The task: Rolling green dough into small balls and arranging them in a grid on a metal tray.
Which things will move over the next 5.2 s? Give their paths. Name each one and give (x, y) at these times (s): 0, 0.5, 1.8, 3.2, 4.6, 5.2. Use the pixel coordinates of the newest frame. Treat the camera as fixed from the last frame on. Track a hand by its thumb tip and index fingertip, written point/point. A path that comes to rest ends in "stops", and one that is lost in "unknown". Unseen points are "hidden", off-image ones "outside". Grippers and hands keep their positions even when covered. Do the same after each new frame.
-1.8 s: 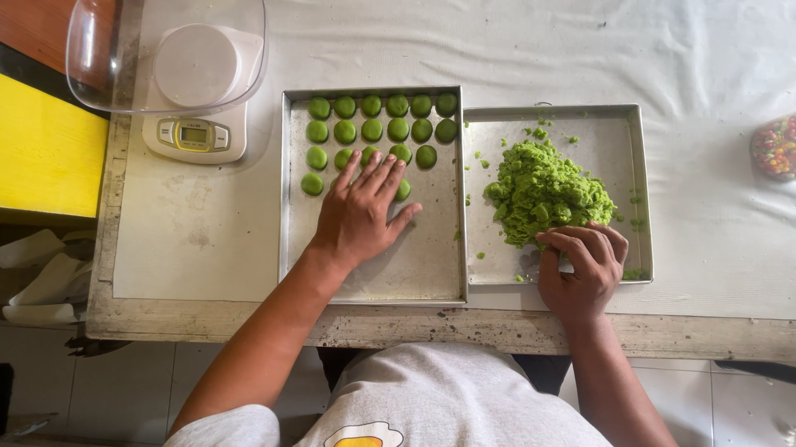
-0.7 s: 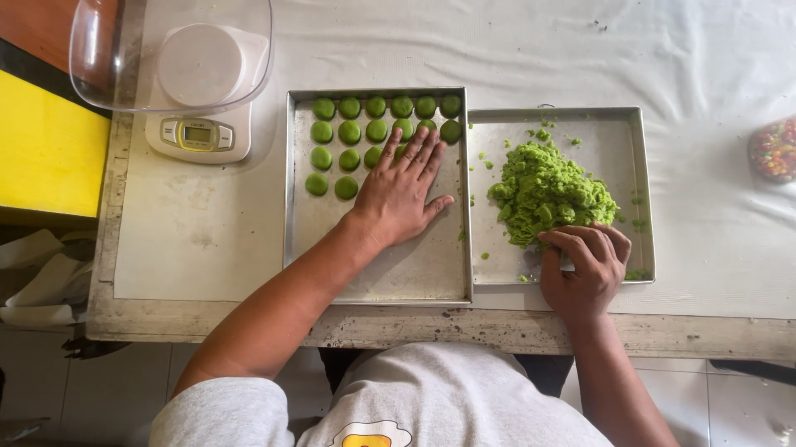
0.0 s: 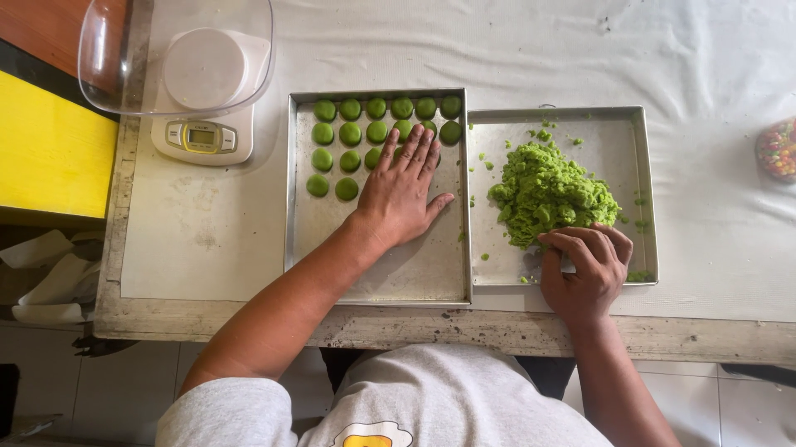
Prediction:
left hand: (455, 197)/(437, 144) (470, 168)/(456, 128) (444, 213)/(433, 162) (413, 222)/(416, 204) stops
right hand: (555, 244)/(541, 241) (556, 244)/(541, 241) (568, 230)/(592, 187) (581, 243)/(610, 194) (599, 233)/(600, 215) (595, 238)/(598, 216)

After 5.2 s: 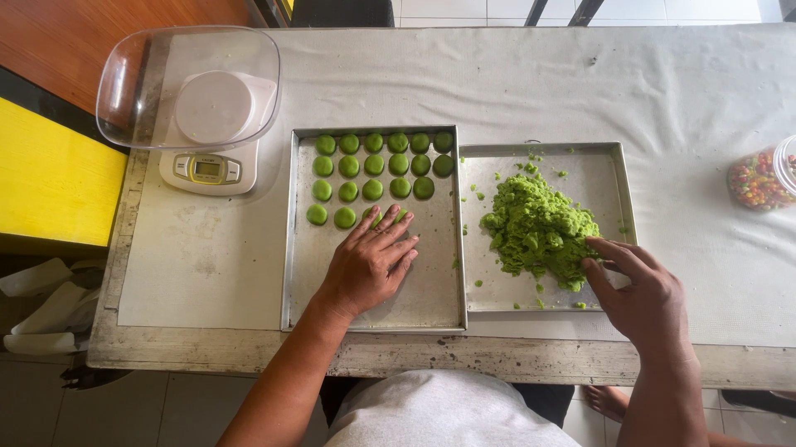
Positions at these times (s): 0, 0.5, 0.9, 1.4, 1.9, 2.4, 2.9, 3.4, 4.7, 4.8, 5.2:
left hand: (413, 251)/(416, 238) (412, 253)/(417, 238) (413, 254)/(420, 237) (416, 255)/(421, 241) (416, 259)/(423, 245) (418, 259)/(425, 245) (426, 263)/(432, 250) (423, 259)/(431, 247) (418, 250)/(426, 237) stops
right hand: (585, 265)/(587, 244) (587, 262)/(589, 247) (604, 252)/(603, 236) (612, 259)/(605, 246) (562, 292)/(604, 250) (612, 259)/(611, 239) (604, 273)/(600, 264) (607, 289)/(608, 257) (595, 291)/(591, 279) (589, 294)/(596, 268) (585, 288)/(613, 251)

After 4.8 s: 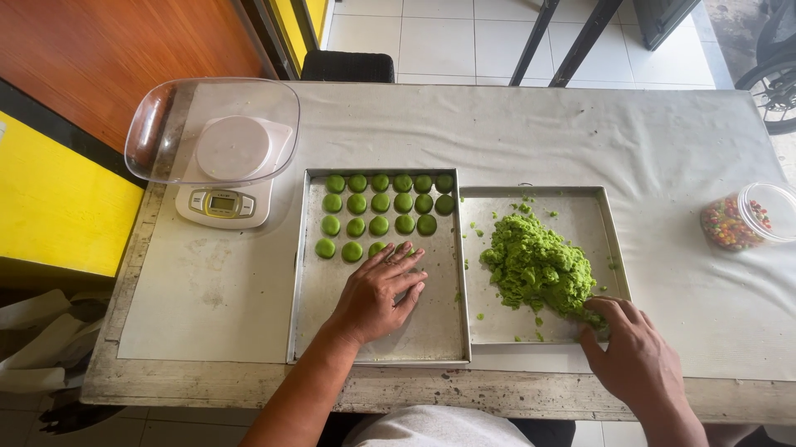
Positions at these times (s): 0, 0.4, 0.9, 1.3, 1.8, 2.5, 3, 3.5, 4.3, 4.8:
left hand: (420, 285)/(427, 274) (418, 287)/(427, 274) (430, 290)/(437, 271) (429, 242)/(479, 248) (452, 261)/(474, 297) (510, 288)/(517, 284) (405, 221)/(457, 207) (381, 237)/(447, 218) (358, 246)/(419, 215) (367, 241)/(428, 214)
right hand: (582, 328)/(587, 303) (578, 322)/(602, 287) (578, 319)/(572, 312) (448, 328)/(433, 294) (476, 316)/(461, 288) (562, 289)/(555, 272) (441, 319)/(433, 270) (429, 329)/(402, 291) (434, 326)/(405, 299) (432, 332)/(407, 301)

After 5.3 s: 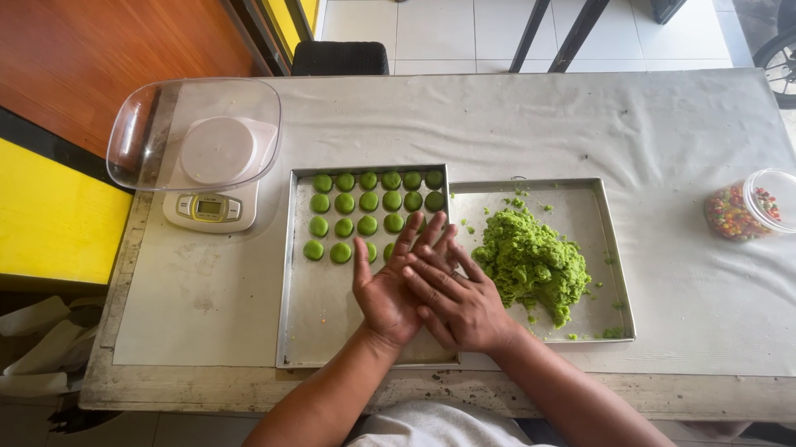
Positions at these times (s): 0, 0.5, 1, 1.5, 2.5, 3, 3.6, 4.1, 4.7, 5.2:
small green dough piece: hidden (410, 286) (420, 278) (439, 279) (478, 282) (461, 278) (463, 275) hidden hidden (395, 280)
left hand: (350, 242)/(416, 212) (360, 239)/(429, 217) (375, 235)/(439, 221) (335, 235)/(393, 207) (429, 344)/(448, 284) unknown
right hand: (419, 310)/(399, 270) (425, 318)/(400, 271) (429, 301)/(413, 259) (417, 343)/(393, 313) (463, 289)/(479, 271) (449, 284)/(461, 266) (453, 290)/(461, 271) (416, 310)/(398, 281) (413, 323)/(388, 287) (412, 324)/(392, 285)

